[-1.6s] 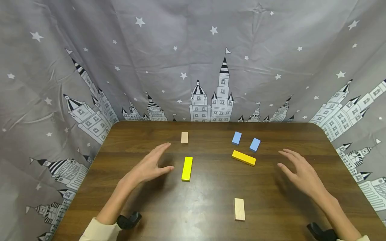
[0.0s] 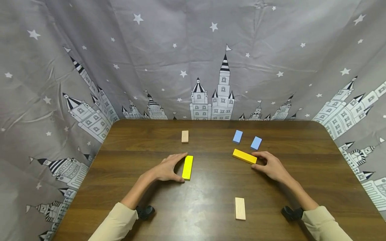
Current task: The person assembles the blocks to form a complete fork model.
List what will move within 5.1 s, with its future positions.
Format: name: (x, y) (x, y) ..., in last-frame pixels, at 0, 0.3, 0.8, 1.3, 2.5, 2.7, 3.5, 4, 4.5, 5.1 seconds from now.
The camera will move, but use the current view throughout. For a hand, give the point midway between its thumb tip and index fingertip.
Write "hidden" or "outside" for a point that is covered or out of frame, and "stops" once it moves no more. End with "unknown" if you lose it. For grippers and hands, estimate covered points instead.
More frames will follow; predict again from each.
long bright yellow block: (188, 167) (188, 168) (196, 167) (209, 170) (217, 172) stops
long orange-yellow block: (244, 157) (245, 157) (245, 157) (245, 157) (242, 156) (238, 155) (225, 153) (223, 153) (220, 154) (219, 154)
left hand: (179, 166) (180, 166) (188, 165) (201, 168) (209, 170) stops
right hand: (244, 159) (243, 159) (244, 159) (244, 159) (242, 157) (237, 156) (225, 153) (221, 153) (220, 153) (217, 154)

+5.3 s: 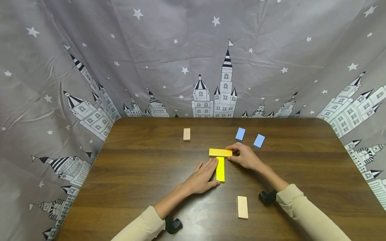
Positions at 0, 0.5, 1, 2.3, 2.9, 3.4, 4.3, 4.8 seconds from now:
pale wooden block: (242, 207) (242, 207) (242, 207) (242, 207) (242, 207) (242, 207) (233, 195) (225, 192)
right hand: (219, 153) (219, 153) (218, 153) (230, 164) (237, 197) (237, 206) (227, 195) (219, 190)

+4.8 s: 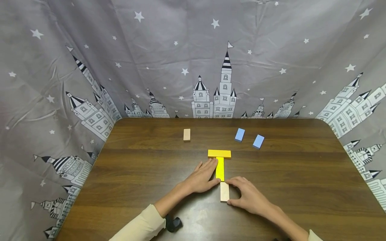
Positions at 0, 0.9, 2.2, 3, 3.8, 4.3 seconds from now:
right hand: (218, 190) (217, 189) (216, 191) (222, 183) (251, 143) (252, 141)

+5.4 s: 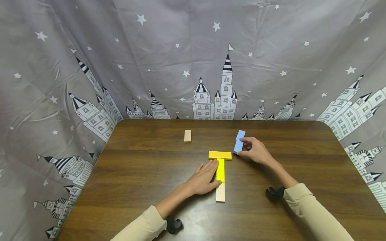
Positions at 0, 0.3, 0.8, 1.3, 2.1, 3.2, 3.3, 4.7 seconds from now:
small blue block: (238, 146) (235, 145) (231, 143) (230, 144) stops
right hand: (231, 146) (228, 146) (225, 143) (223, 144) (223, 144) (228, 139) (229, 138) (235, 135)

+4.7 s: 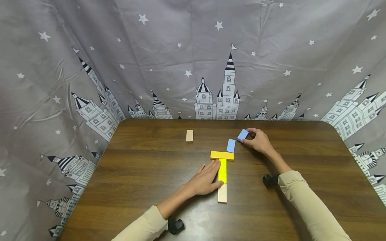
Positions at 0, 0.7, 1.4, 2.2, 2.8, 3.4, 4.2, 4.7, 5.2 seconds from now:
small blue block: (243, 135) (229, 136) (223, 141) (222, 143) stops
right hand: (237, 135) (223, 137) (217, 141) (216, 143) (216, 144) (216, 144) (219, 139) (218, 148) (218, 151)

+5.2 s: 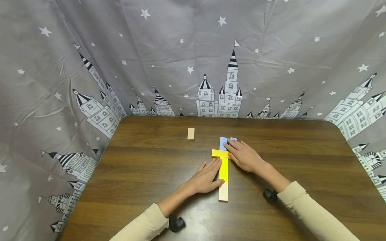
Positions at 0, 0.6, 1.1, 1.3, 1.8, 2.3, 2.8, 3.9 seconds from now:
small tan wooden block: (191, 134) (191, 134) (191, 134) (191, 134) (191, 133) (194, 135) (207, 138) (214, 141)
left hand: (216, 169) (213, 164) (186, 134) (182, 130) (183, 133) (186, 136) (198, 138) (206, 141)

